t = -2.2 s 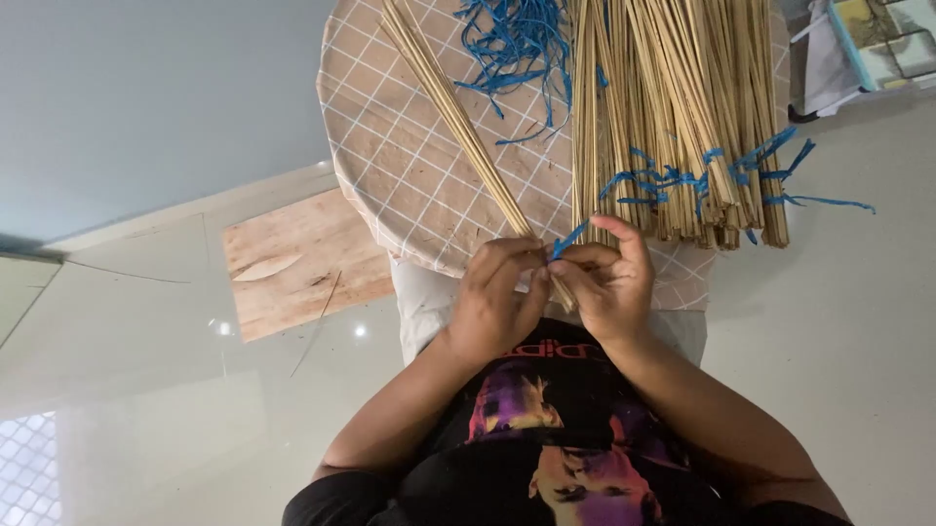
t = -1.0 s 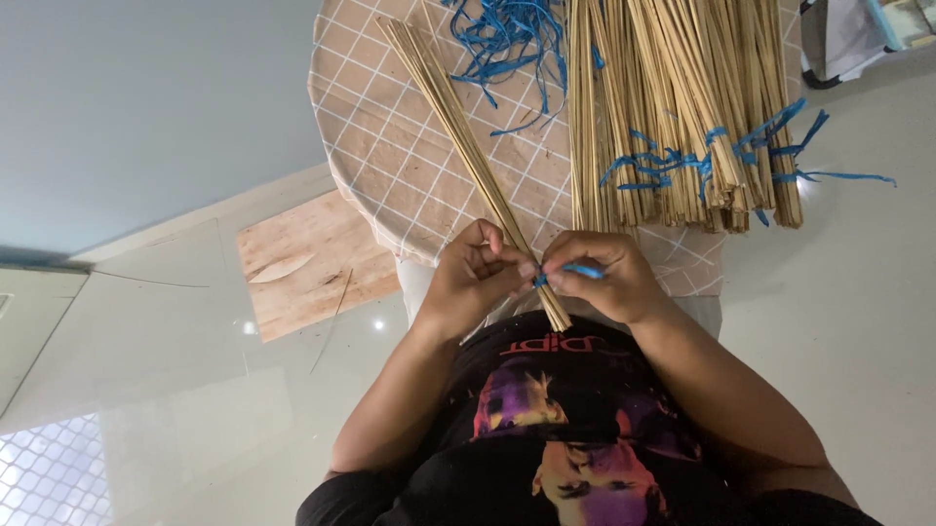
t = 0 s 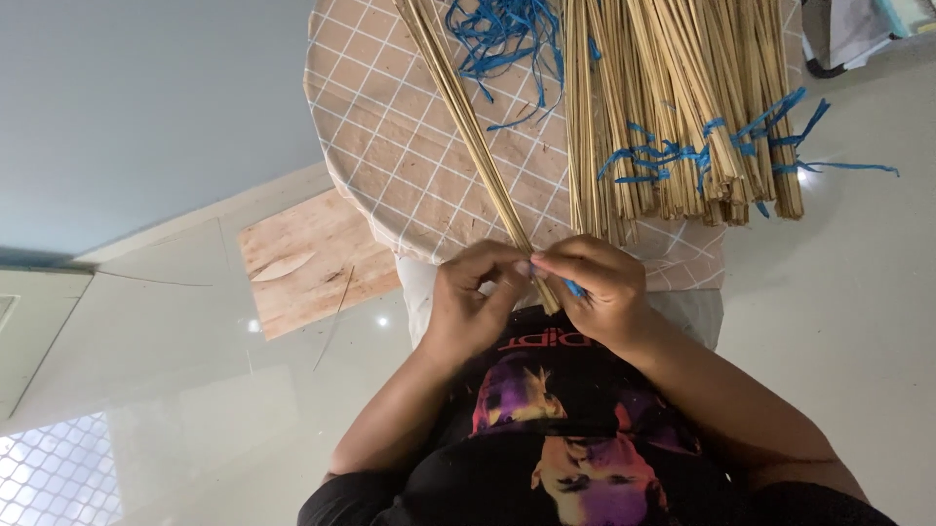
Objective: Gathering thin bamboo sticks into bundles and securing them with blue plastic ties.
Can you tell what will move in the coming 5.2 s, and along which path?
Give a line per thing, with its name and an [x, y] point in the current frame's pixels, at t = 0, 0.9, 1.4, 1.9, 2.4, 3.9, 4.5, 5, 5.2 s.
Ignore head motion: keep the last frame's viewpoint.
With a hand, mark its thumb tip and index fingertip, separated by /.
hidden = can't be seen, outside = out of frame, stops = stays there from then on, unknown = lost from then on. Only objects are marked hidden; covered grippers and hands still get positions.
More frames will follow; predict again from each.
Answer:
bundle of thin bamboo sticks: [477, 149] [374, 143] [273, 87] [451, 43] [705, 31] hidden hidden hidden hidden
bundle of thin bamboo sticks: [582, 117] [582, 117] [582, 117] [582, 117] [582, 117] [473, 108] [401, 107] [461, 124] [425, 137]
blue plastic tie: [567, 285] [495, 287] [475, 167] [594, 229] [729, 128] hidden hidden hidden hidden
left hand: [526, 264]/[535, 262] [464, 237]/[471, 235] [452, 142]/[462, 170] [591, 229]/[603, 153] [575, 208]/[564, 196] [470, 154]/[487, 171] [422, 157]/[443, 155] [493, 156]/[497, 177] [448, 150]/[472, 175]
right hand: [543, 259]/[532, 259] [568, 261]/[560, 245] [565, 257]/[553, 256] [598, 238]/[579, 226] [762, 149]/[753, 150] [668, 255]/[657, 240] [541, 197]/[544, 174] [486, 231]/[487, 215] [512, 203]/[525, 194]

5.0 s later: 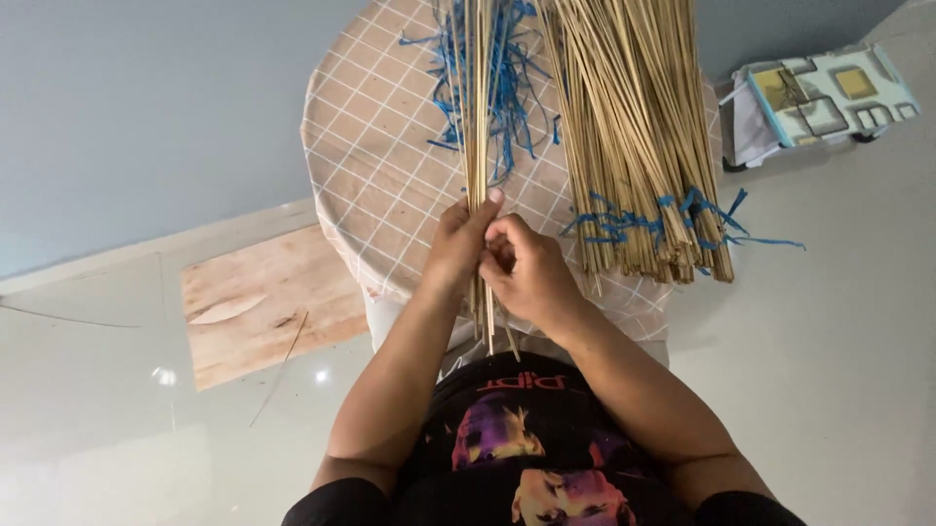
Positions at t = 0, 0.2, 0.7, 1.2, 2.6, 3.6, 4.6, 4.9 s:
bundle of thin bamboo sticks: [477, 161] [441, 170] [430, 176] [434, 177] [436, 146] [468, 120] [739, 57] [609, 96]
few loose bamboo sticks: hidden hidden [566, 141] [540, 147] [529, 173] [632, 55] hidden hidden
left hand: [493, 194]/[494, 214] [454, 186]/[473, 209] [445, 187]/[453, 208] [447, 192]/[453, 214] [451, 194]/[456, 212] [497, 195]/[491, 204] [541, 257]/[505, 179] [517, 271]/[481, 192]
right hand: [484, 258]/[487, 242] [508, 235]/[517, 230] [494, 237]/[539, 197] [489, 242]/[531, 197] [583, 283]/[548, 232] [670, 169]/[652, 153] [724, 47]/[669, 117] [548, 148]/[551, 188]

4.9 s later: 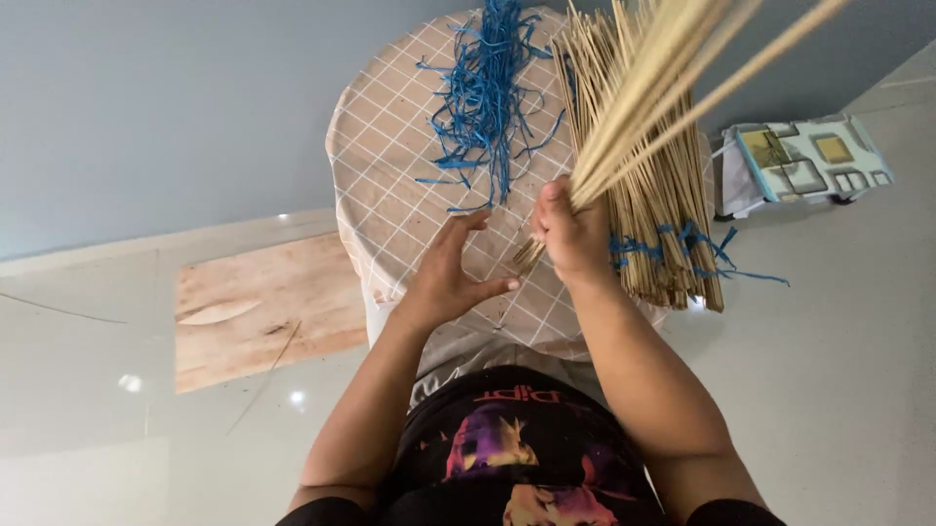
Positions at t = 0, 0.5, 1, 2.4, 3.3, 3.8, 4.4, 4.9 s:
bundle of thin bamboo sticks: [614, 139] [607, 159] [615, 147] [385, 112] [348, 201] [497, 311] [489, 298] [497, 300]
left hand: [516, 291]/[488, 215] [521, 293]/[506, 235] [536, 284]/[529, 297] [449, 161]/[454, 199] [511, 217]/[506, 270] [338, 274]/[343, 275] [381, 269]/[380, 273] [402, 273]/[382, 294]
right hand: [555, 179]/[554, 216] [543, 204]/[539, 238] [559, 200]/[551, 224] [483, 269]/[478, 272] [508, 284]/[514, 274] [619, 383]/[630, 379] [625, 381]/[630, 373] [638, 382]/[650, 383]

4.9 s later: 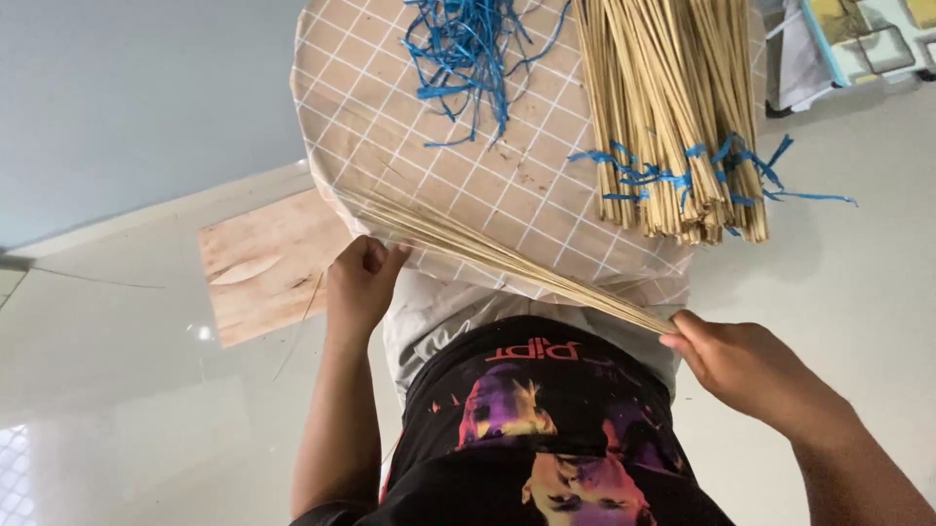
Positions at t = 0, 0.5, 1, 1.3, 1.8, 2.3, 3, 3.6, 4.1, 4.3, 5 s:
bundle of thin bamboo sticks: [512, 263] [535, 279] [555, 295] [601, 245] [617, 251] [657, 211] [612, 143] [202, 74] [301, 85] [312, 66] [257, 175]
left hand: [403, 248]/[384, 273] [402, 251]/[386, 278] [405, 251]/[387, 278] [403, 249]/[385, 279] [403, 250]/[385, 281] [401, 252]/[384, 280] [442, 263]/[429, 250] [389, 108]/[414, 186] [446, 151]/[441, 190] [450, 162]/[456, 208] [422, 206]/[426, 240]
right hand: [671, 344]/[685, 342] [689, 361]/[702, 366] [702, 378]/[714, 390] [741, 360]/[753, 360] [756, 369]/[777, 374] [799, 355]/[816, 370] [637, 315]/[623, 335] [513, 226]/[523, 178] [484, 241]/[488, 235] [492, 239]/[494, 256] [472, 249]/[478, 254]

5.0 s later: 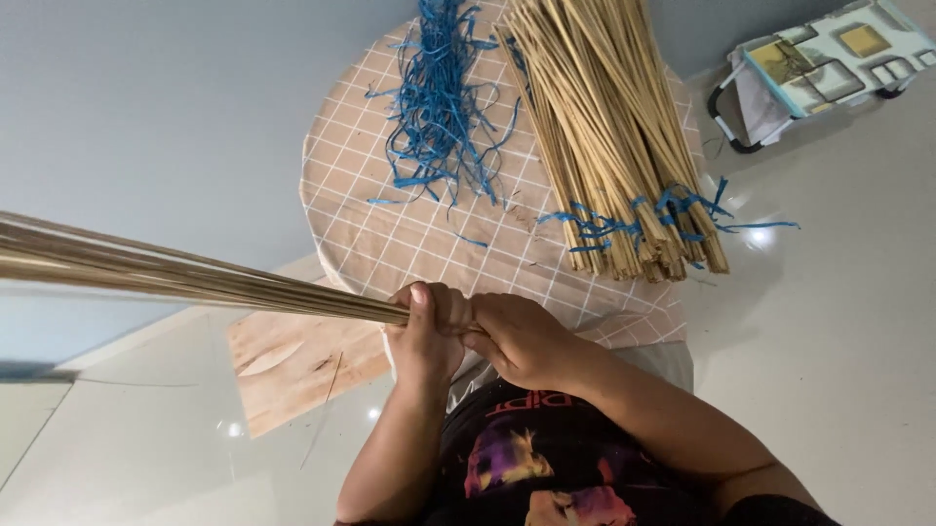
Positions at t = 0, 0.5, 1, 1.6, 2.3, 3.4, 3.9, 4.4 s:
bundle of thin bamboo sticks: [263, 289] [236, 310] [283, 252] [381, 355] [392, 347] [428, 324] [439, 393] [419, 381]
blue plastic tie: hidden hidden hidden [439, 107] outside [490, 296] [537, 355] [505, 345]
left hand: [414, 290]/[422, 318] [394, 322]/[405, 345] [472, 406]/[463, 378] [431, 308]/[422, 320] [433, 307]/[441, 306] [472, 296]/[486, 253] [525, 379]/[535, 343] [483, 352]/[498, 311]
right hand: [462, 328]/[468, 331] [456, 366]/[461, 376] [481, 321]/[499, 317] [446, 103]/[465, 102] outside [562, 348]/[537, 332] [511, 280]/[519, 279] [577, 368]/[555, 364]

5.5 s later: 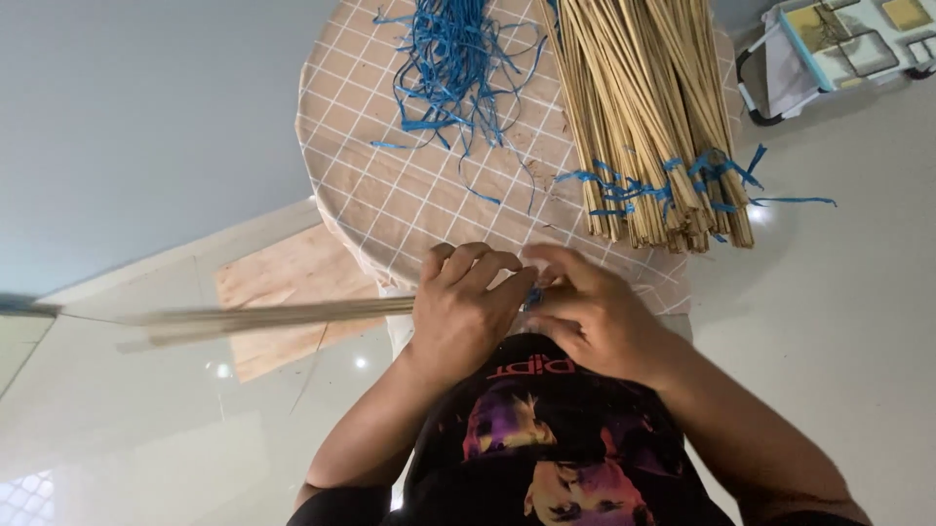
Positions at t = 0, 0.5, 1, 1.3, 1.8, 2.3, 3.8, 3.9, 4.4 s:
bundle of thin bamboo sticks: [373, 308] [389, 185] [452, 120] [484, 179] [485, 182] [494, 183] [505, 195] [505, 198] [492, 217]
blue plastic tie: [532, 297] [549, 274] [566, 252] [525, 251] [522, 263] [534, 249] [551, 289] [540, 283] [527, 294]
left hand: [526, 279]/[532, 276] [585, 254]/[585, 241] [555, 249]/[554, 238] [518, 251]/[520, 244] [518, 261]/[511, 242] [527, 257]/[526, 249] [536, 289]/[542, 274] [538, 289]/[543, 260] [511, 288]/[514, 292]
right hand: [529, 314]/[524, 314] [559, 277]/[552, 278] [560, 271]/[558, 249] [529, 295]/[521, 260] [536, 248]/[548, 230] [527, 269]/[523, 242] [547, 277]/[541, 277] [543, 283]/[535, 282] [549, 288]/[530, 280]

